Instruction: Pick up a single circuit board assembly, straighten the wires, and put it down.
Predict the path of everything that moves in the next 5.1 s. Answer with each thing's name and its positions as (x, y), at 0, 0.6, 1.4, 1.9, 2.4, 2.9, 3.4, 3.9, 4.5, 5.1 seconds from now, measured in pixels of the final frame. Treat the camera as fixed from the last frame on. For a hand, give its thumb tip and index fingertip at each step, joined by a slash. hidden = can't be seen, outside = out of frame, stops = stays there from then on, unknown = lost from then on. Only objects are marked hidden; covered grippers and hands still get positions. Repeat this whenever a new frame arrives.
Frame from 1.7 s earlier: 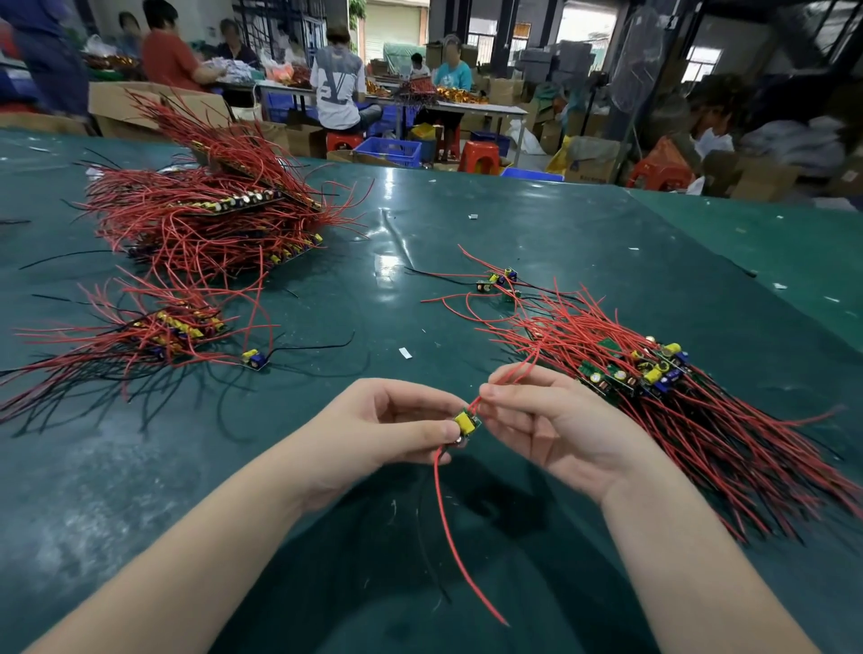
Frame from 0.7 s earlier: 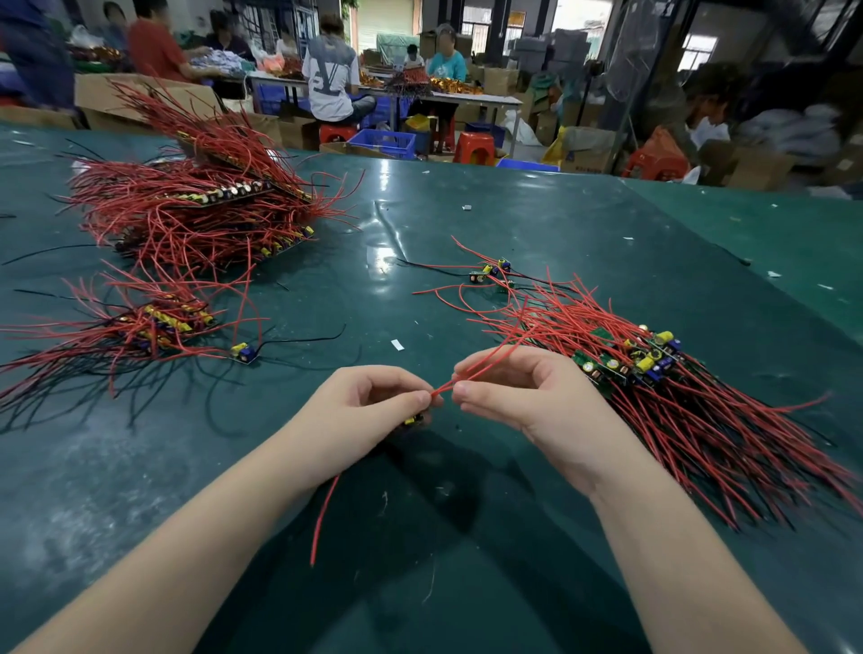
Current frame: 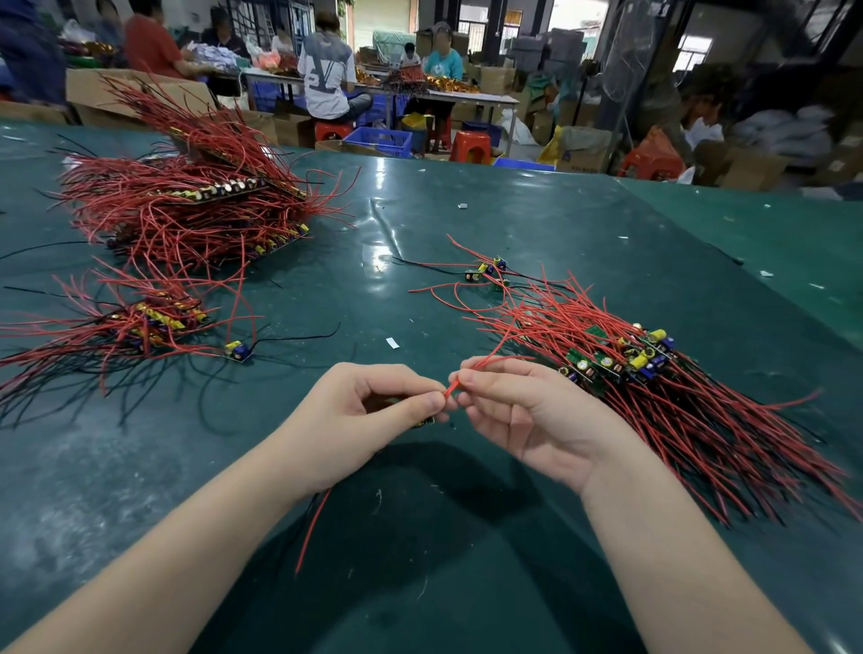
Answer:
small circuit board with red and black wires: (419, 417) (400, 417) (389, 427) (383, 431) (360, 423) (345, 430) (338, 436) (344, 444) (389, 468) (411, 476)
left hand: (442, 402)/(456, 410) (422, 387)/(432, 410) (425, 385)/(441, 393) (420, 386)/(429, 402) (408, 376)/(417, 388) (418, 381)/(431, 390) (427, 373)/(445, 385) (432, 381)/(445, 390) (433, 395)/(449, 401) (441, 419)/(459, 417)
right hand: (461, 381)/(458, 369) (462, 364)/(462, 357) (473, 349)/(465, 348) (488, 341)/(486, 340) (493, 352)/(489, 346) (466, 367)/(459, 357) (467, 371)/(462, 354) (464, 373)/(466, 354) (491, 340)/(492, 335) (488, 339)/(488, 336)

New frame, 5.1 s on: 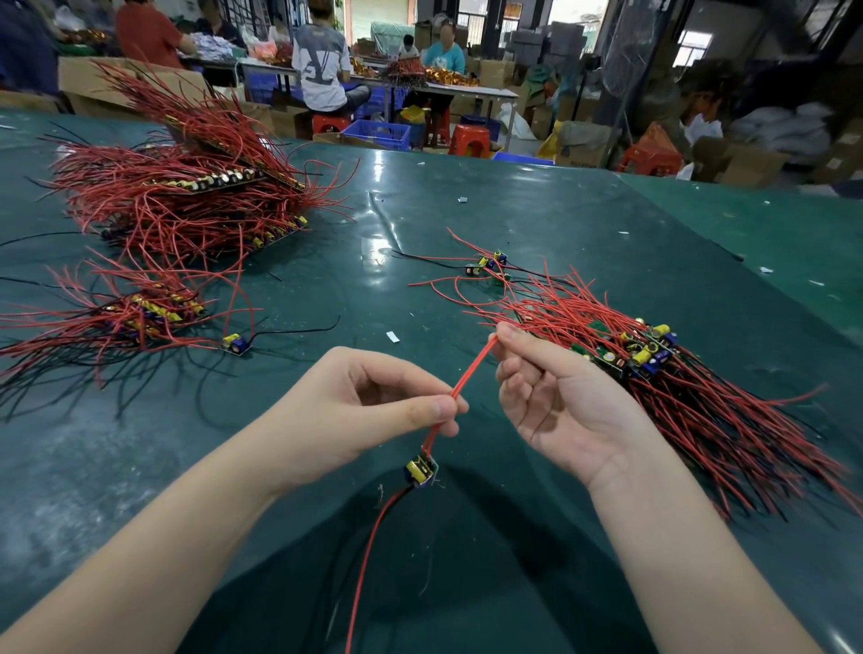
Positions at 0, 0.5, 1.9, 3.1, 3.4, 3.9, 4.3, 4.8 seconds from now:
small circuit board with red and black wires: (421, 469) (432, 474) (443, 449) (425, 425) (427, 387) (427, 399) (424, 401) (422, 404)
left hand: (452, 412)/(470, 411) (456, 437)/(476, 428) (464, 421)/(480, 422) (447, 401)/(456, 395) (417, 361)/(421, 351) (417, 355)/(423, 344) (407, 349)/(424, 333) (392, 347)/(404, 328)
right hand: (496, 332)/(497, 330) (497, 332)/(496, 335) (507, 332)/(512, 334) (525, 309)/(512, 308) (432, 368)/(471, 331) (422, 382)/(406, 393) (419, 383)/(404, 395) (417, 386)/(404, 404)

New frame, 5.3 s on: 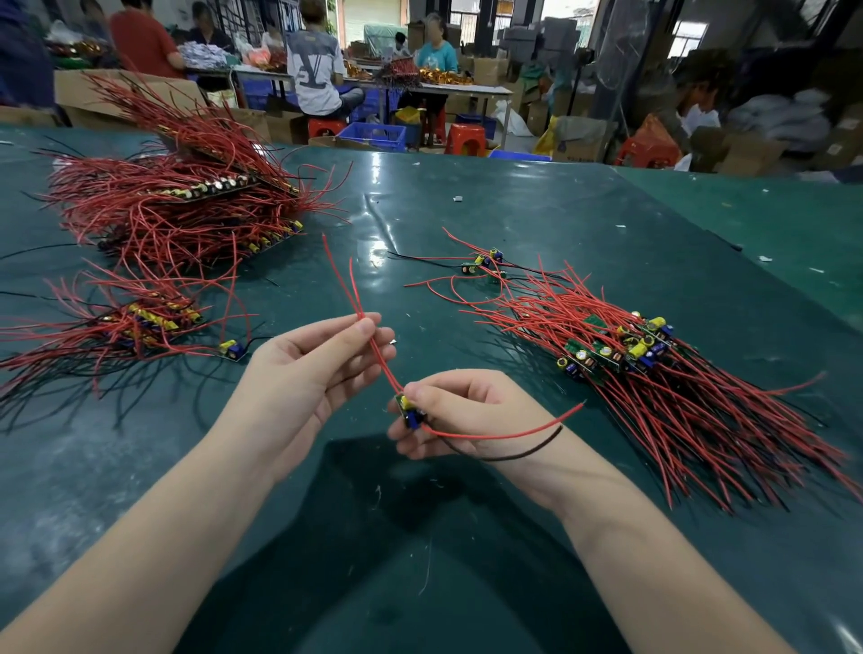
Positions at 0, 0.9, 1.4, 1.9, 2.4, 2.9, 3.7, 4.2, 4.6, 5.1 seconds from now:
small circuit board with red and black wires: (410, 410) (427, 406) (434, 401) (425, 408) (409, 419) (431, 357) (444, 344) (434, 356) (433, 351) (436, 358)
left hand: (367, 331)/(380, 318) (338, 308)/(362, 292) (325, 293)/(342, 288) (316, 308)/(320, 299) (304, 304)/(312, 307) (421, 372)/(442, 394) (424, 381)/(447, 391) (419, 374)/(433, 379) (411, 364)/(425, 379) (418, 373)/(417, 383)
right hand: (403, 391)/(390, 414) (419, 383)/(405, 415) (430, 380)/(410, 411) (414, 387)/(402, 415) (409, 411)/(389, 426) (433, 355)/(420, 341) (455, 333)/(426, 343) (441, 351)/(429, 356) (442, 351)/(432, 348) (428, 363)/(434, 365)

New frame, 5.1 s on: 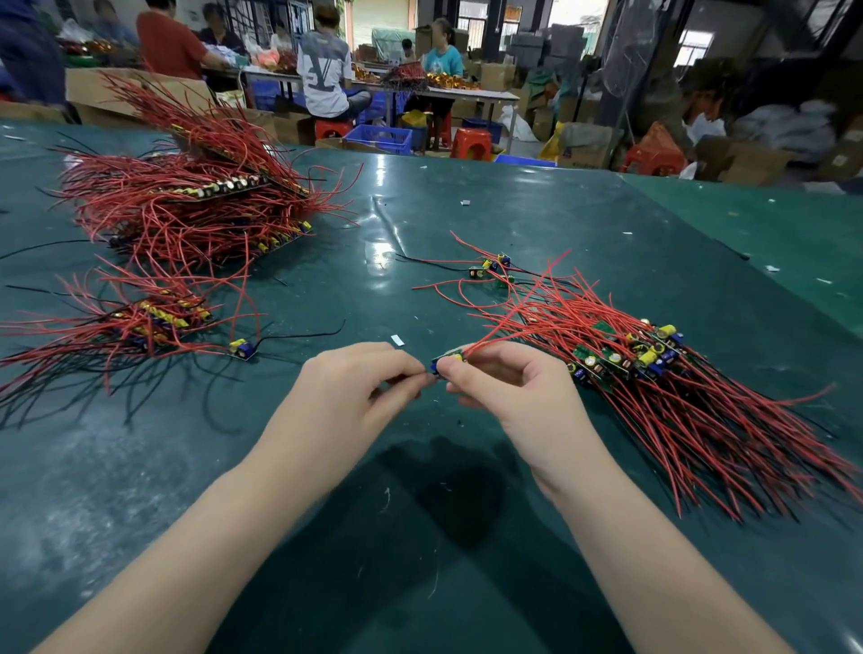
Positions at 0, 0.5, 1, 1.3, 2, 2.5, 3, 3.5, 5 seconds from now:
small circuit board with red and black wires: (446, 361) (450, 356) (467, 353) (476, 349) (479, 345) (503, 325) (527, 314) (518, 316) (525, 321)
left hand: (429, 376)/(426, 386) (437, 369)/(454, 389) (436, 382)/(445, 415) (436, 378)/(459, 409) (433, 383)/(447, 401) (407, 367)/(411, 396) (381, 347)/(395, 364) (373, 332)/(379, 343) (383, 355)/(366, 370)
right hand: (438, 366)/(444, 368) (460, 354)/(447, 353) (476, 346)/(462, 356) (482, 342)/(471, 351) (477, 336)/(479, 353) (507, 321)/(501, 331) (531, 312)/(525, 322) (520, 313)/(520, 322) (522, 309)/(513, 322)

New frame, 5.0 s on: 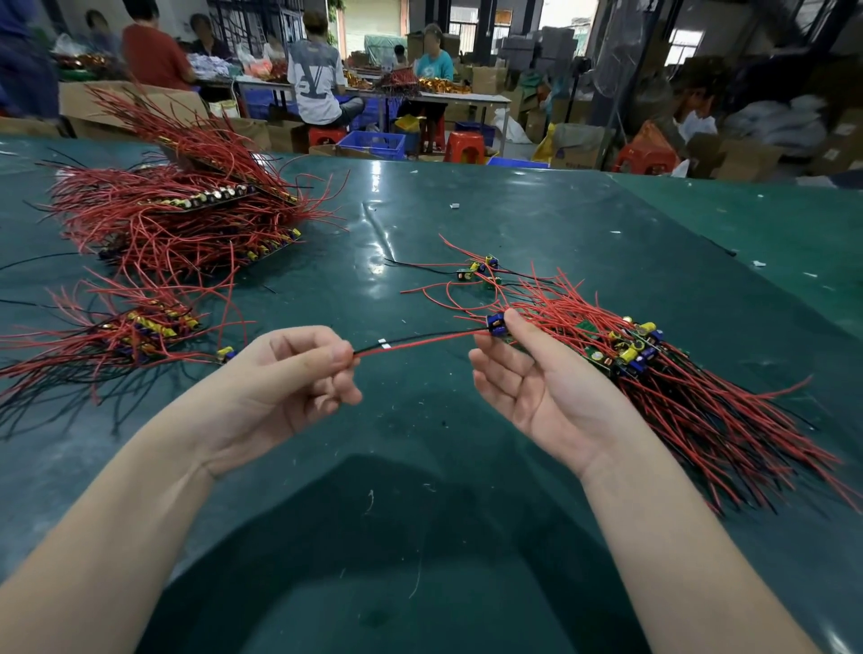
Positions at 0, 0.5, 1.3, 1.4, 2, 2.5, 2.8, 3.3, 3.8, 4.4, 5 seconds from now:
small circuit board with red and black wires: (499, 324) (494, 328) (485, 325) (486, 323) (459, 335) (431, 356) (440, 352) (450, 348) (463, 333) (494, 324) (514, 318)
left hand: (353, 361)/(342, 375) (339, 319)/(339, 317) (332, 326)/(350, 319) (339, 328)/(349, 325) (323, 321)/(319, 319) (400, 371)/(410, 389) (408, 377)/(429, 388) (408, 385)/(424, 420) (413, 377)/(414, 426) (421, 410)/(446, 430) (423, 419)/(432, 432)
right hand: (500, 311)/(492, 324) (494, 318)/(480, 327) (489, 319)/(487, 327) (491, 316)/(489, 323) (467, 331)/(459, 338) (432, 355)/(432, 355) (446, 340)/(431, 356) (451, 342)/(449, 343) (467, 325)/(462, 335) (497, 312)/(492, 324) (517, 305)/(515, 320)

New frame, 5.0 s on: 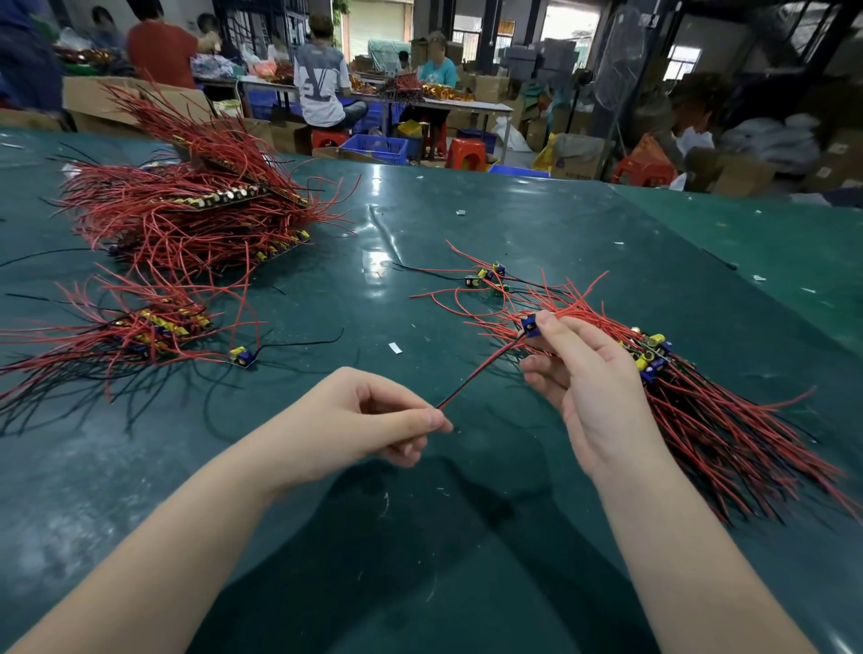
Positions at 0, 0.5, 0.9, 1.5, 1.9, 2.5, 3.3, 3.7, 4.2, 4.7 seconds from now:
small circuit board with red and black wires: (533, 325) (532, 332) (528, 331) (463, 359) (468, 351) (574, 295) (606, 341) stops
small circuit board with red and black wires: (243, 356) (243, 356) (243, 356) (243, 356) (243, 356) (243, 356) (243, 356) (237, 356) (290, 363) (275, 363)
left hand: (442, 423)/(451, 435) (450, 435)/(461, 444) (443, 441)/(449, 452) (423, 384)/(437, 399) (428, 382)/(445, 400) (407, 366)/(426, 388) (404, 369)/(418, 400) (294, 348)/(303, 319) (319, 363)/(330, 355) (302, 360)/(301, 343)
right hand: (535, 312)/(534, 327) (531, 320)/(533, 334) (526, 319)/(531, 329) (462, 354)/(464, 356) (478, 346)/(465, 343) (557, 293)/(554, 275) (612, 362)/(634, 326) (604, 346)/(638, 316) (482, 350)/(490, 323) (484, 378)/(476, 361)

